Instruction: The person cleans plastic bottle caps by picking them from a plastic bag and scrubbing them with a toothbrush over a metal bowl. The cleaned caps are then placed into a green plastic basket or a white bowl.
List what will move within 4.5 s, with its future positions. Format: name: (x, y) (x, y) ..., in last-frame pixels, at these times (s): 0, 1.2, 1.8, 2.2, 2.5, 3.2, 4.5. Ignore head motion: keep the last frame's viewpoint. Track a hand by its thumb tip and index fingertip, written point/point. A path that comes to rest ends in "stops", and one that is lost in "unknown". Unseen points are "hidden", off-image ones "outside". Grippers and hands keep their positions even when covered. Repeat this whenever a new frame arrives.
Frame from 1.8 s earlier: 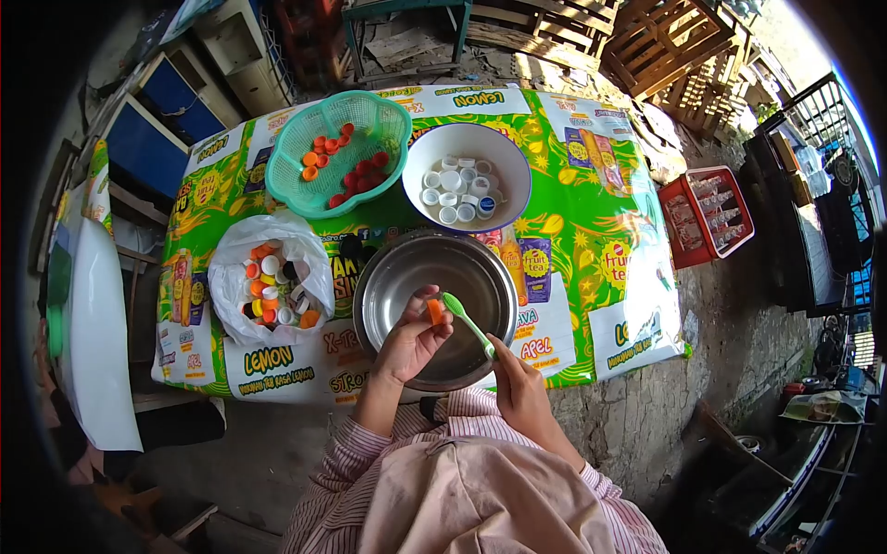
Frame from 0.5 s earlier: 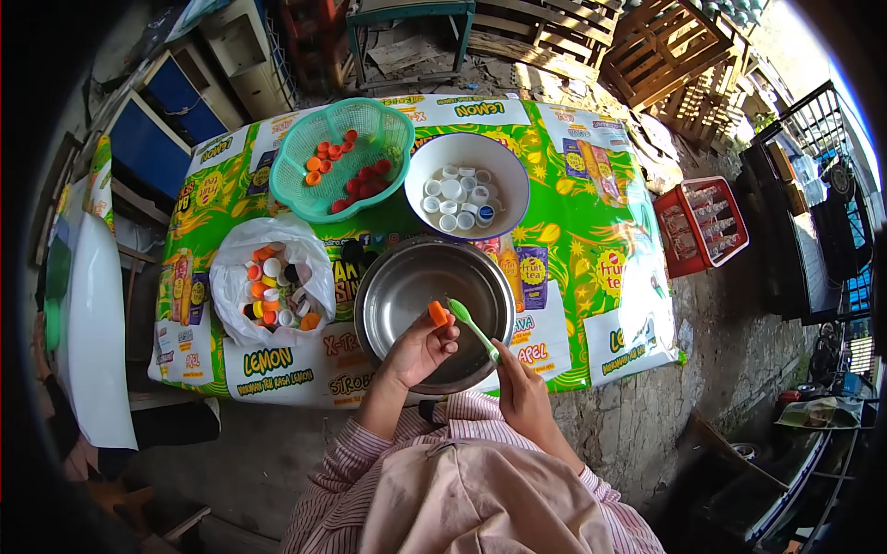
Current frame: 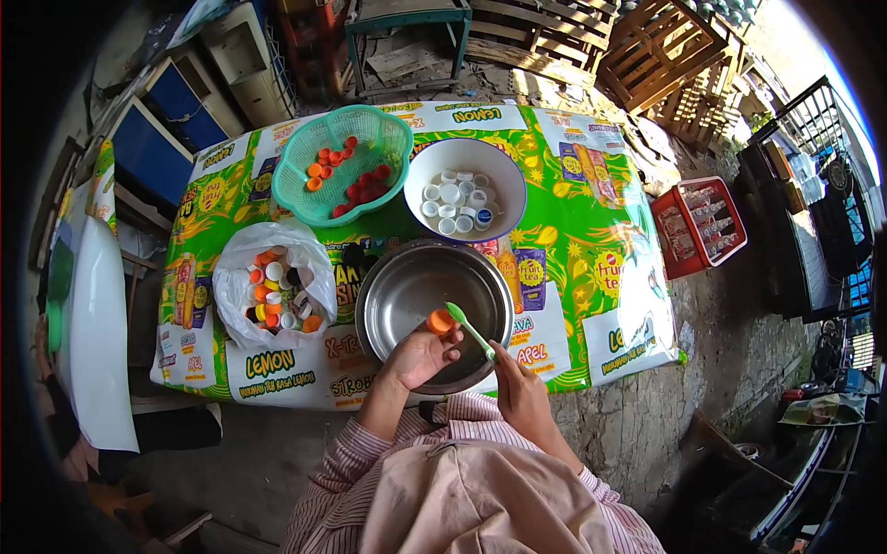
green toothbrush: (471, 331) (481, 318) (480, 311) (477, 313) (483, 316) (484, 317) (452, 276)
orange bottle cap: (441, 321) (299, 181) hidden hidden hidden hidden hidden
large light-orange bottle cap: (312, 323) (312, 323) (312, 323) (315, 328) (306, 328) (298, 323) (441, 322)
left hand: (436, 324)/(448, 313) (294, 187)/(272, 172) (297, 320)/(287, 309) (321, 335)/(300, 326) (308, 336)/(294, 333) (309, 331)/(290, 329) (434, 337)/(423, 319)
right hand: (496, 373)/(492, 341) (505, 353)/(498, 329) (508, 343)/(496, 317) (507, 347)/(494, 321) (512, 349)/(500, 323) (514, 352)/(503, 326) (452, 321)/(440, 311)

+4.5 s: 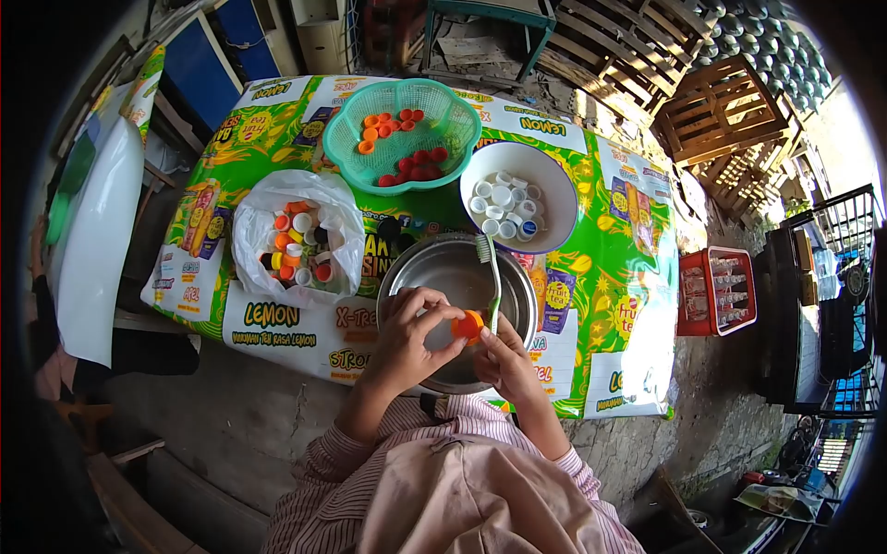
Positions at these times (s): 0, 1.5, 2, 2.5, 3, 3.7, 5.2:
green toothbrush: (495, 281) (522, 288) (532, 293) (514, 276) (468, 263) (507, 257) (547, 309)
large light-orange bottle cap: (471, 324) (495, 324) (502, 327) (480, 315) (478, 291) (468, 297) (468, 276)
small red-orange bottle cap: (462, 327) (437, 313) (537, 324) stops
left hand: (462, 338)/(458, 317) (430, 320)/(441, 305) (475, 340)/(482, 288) (470, 328)/(476, 300) (429, 303)/(424, 278) (433, 314)/(425, 282) (457, 295)/(472, 270)
right hand: (484, 326)/(472, 312) (510, 331)/(497, 307) (519, 330)/(509, 314) (498, 316)/(497, 311) (480, 296)/(491, 301) (479, 296)/(487, 300) (517, 346)/(516, 342)

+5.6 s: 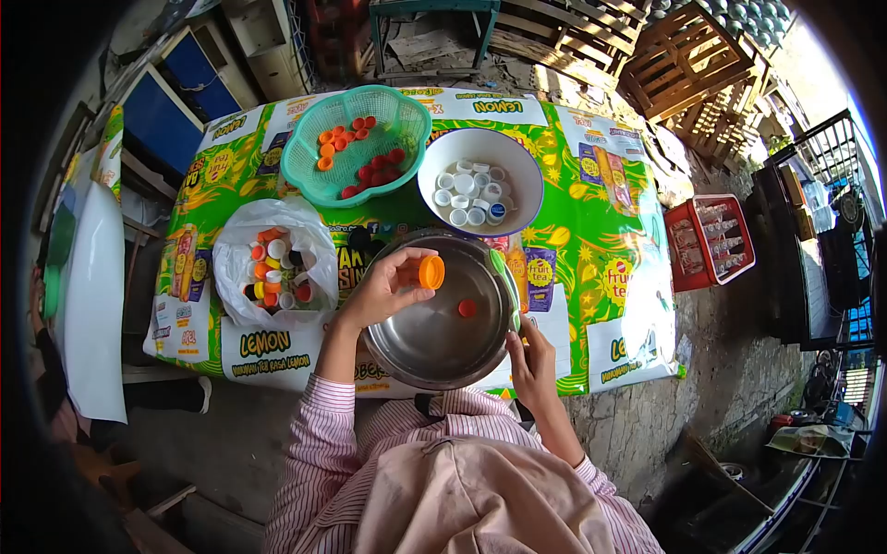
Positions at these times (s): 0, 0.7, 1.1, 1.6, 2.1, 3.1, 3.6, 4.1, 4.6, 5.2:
green toothbrush: (511, 289) (478, 299) (510, 303) (509, 300) (504, 298) (496, 304) (472, 314) (489, 317) (483, 309) (491, 291)
large light-orange bottle cap: (431, 273) (432, 280) (452, 291) (446, 291) (441, 265) (441, 285) (441, 291) (444, 295) (445, 298) (432, 282)
left hand: (431, 297)/(435, 255) (430, 301)/(438, 267) (445, 308)/(457, 279) (442, 306)/(451, 279) (438, 287)/(445, 244) (428, 302)/(445, 262) (425, 307)/(449, 270) (421, 299)/(463, 278) (443, 314)/(444, 284) (432, 301)/(428, 266)
right hand: (511, 334)/(512, 308) (507, 350)/(498, 310) (530, 352)/(528, 316) (530, 350)/(528, 312) (525, 350)/(522, 312) (525, 360)/(520, 319) (504, 371)/(499, 325) (529, 377)/(520, 329) (514, 348)/(498, 311) (525, 337)/(509, 301)

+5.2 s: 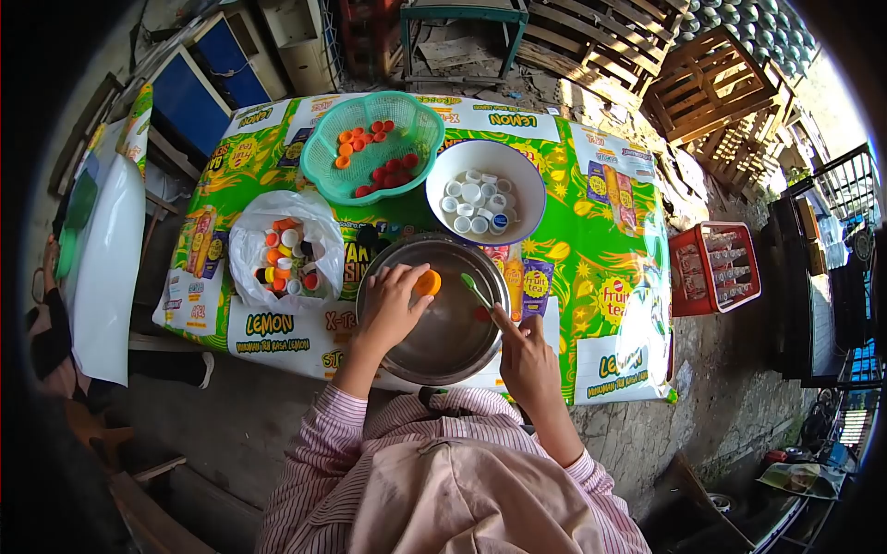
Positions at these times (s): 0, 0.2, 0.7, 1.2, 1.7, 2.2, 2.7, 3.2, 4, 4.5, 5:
green toothbrush: (481, 296) (476, 313) (471, 318) (459, 315) (467, 308) (459, 305) (499, 297) (498, 300) (480, 313) (483, 309) (450, 313)
large light-orange bottle cap: (428, 283) (429, 292) (429, 289) (425, 287) (429, 293) (427, 289) (442, 303) (449, 303) (422, 298) (421, 284) (421, 293)
left hand: (427, 300)/(426, 268) (429, 308)/(432, 275) (417, 306)/(430, 265) (414, 298)/(424, 262) (420, 308)/(427, 267) (415, 294)/(430, 265) (444, 317)/(447, 282) (447, 309)/(445, 285) (432, 308)/(429, 278) (419, 291)/(426, 277) (393, 287)/(432, 275)
right hand: (509, 343)/(497, 307) (509, 357)/(496, 323) (502, 374)/(494, 333) (483, 367)/(480, 328) (493, 360)/(490, 320) (494, 357)/(483, 317) (519, 345)/(517, 309) (520, 351)/(519, 313) (507, 356)/(499, 323) (511, 359)/(502, 323) (488, 372)/(476, 331)

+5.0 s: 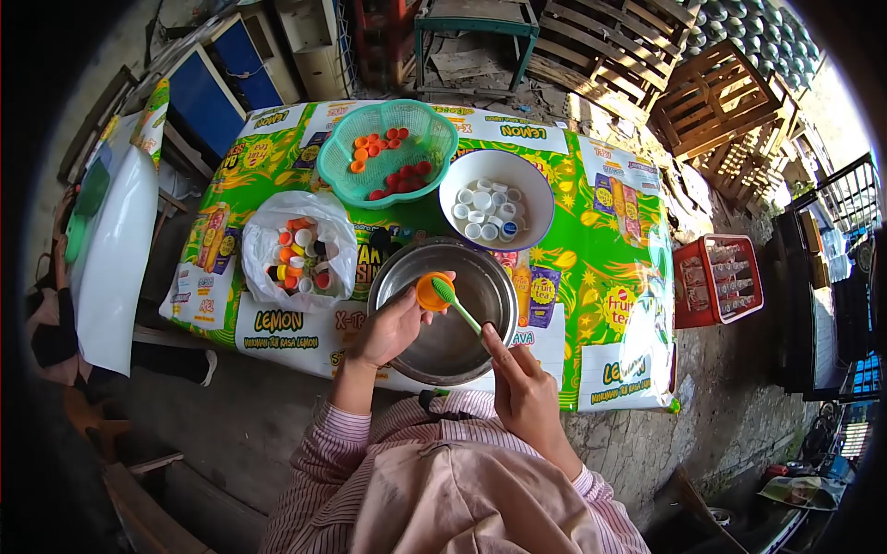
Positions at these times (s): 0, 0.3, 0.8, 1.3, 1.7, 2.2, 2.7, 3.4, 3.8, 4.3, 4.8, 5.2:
green toothbrush: (462, 310) (450, 318) (461, 331) (487, 308) (442, 325) (448, 318) (464, 312) (480, 294) (454, 318) (494, 314) (499, 305) (501, 297)
large light-orange bottle cap: (434, 291) (435, 289) (433, 290) (432, 292) (435, 292) (433, 284) (430, 289) (435, 287) (440, 298) (429, 303) (369, 144) (382, 138)
left hand: (408, 283)/(445, 274) (408, 284)/(449, 274) (409, 284)/(451, 271) (399, 284)/(450, 282) (402, 289)/(452, 282) (404, 282)/(453, 280) (407, 289)/(446, 271) (436, 303)/(437, 276) (440, 316)/(434, 284) (436, 317)/(425, 288) (353, 153)/(365, 164) (363, 221)/(363, 212)
right hand: (496, 369)/(487, 328) (483, 376)/(475, 331) (506, 384)/(489, 344) (517, 371)/(513, 326) (486, 384)/(468, 337) (492, 369)/(477, 327) (497, 363)/(487, 323) (499, 349)/(496, 311) (495, 363)/(482, 325) (515, 361)/(510, 328) (526, 351)/(516, 324) (517, 340)/(518, 308)

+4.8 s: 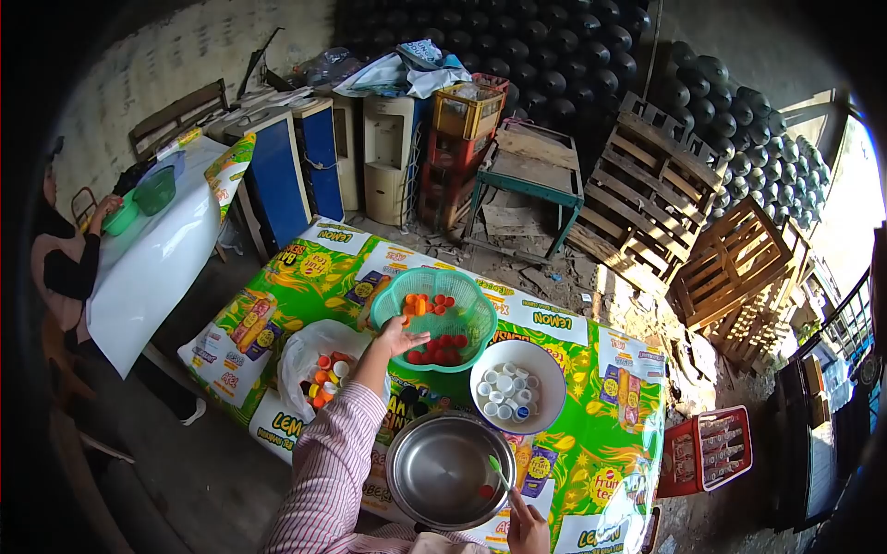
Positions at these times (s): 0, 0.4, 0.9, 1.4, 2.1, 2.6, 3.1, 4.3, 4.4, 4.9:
green toothbrush: (502, 478) (504, 471) (530, 494) (524, 494) (507, 492) (476, 476) (478, 476) (483, 475) (485, 475) (486, 482)
small red-orange bottle cap: (486, 492) (486, 492) (488, 491) (465, 468) (462, 458) (457, 459) (457, 464) (454, 465) (451, 466) (448, 470)
left hand: (405, 310)/(411, 320) (405, 385)/(406, 375) (478, 498)/(493, 483) (461, 471)/(459, 469) (462, 458)/(462, 453) (448, 459)/(454, 458) (456, 472)/(451, 441) (456, 474)/(434, 425) stops
right hand: (515, 515)/(512, 494) (510, 506)/(517, 482) (528, 523)/(540, 501) (523, 526)/(535, 503) (510, 525)/(520, 501) (488, 512)/(490, 486) (490, 508)/(495, 484) (493, 509)/(496, 483) (494, 511)/(498, 486) (497, 517)/(497, 492)

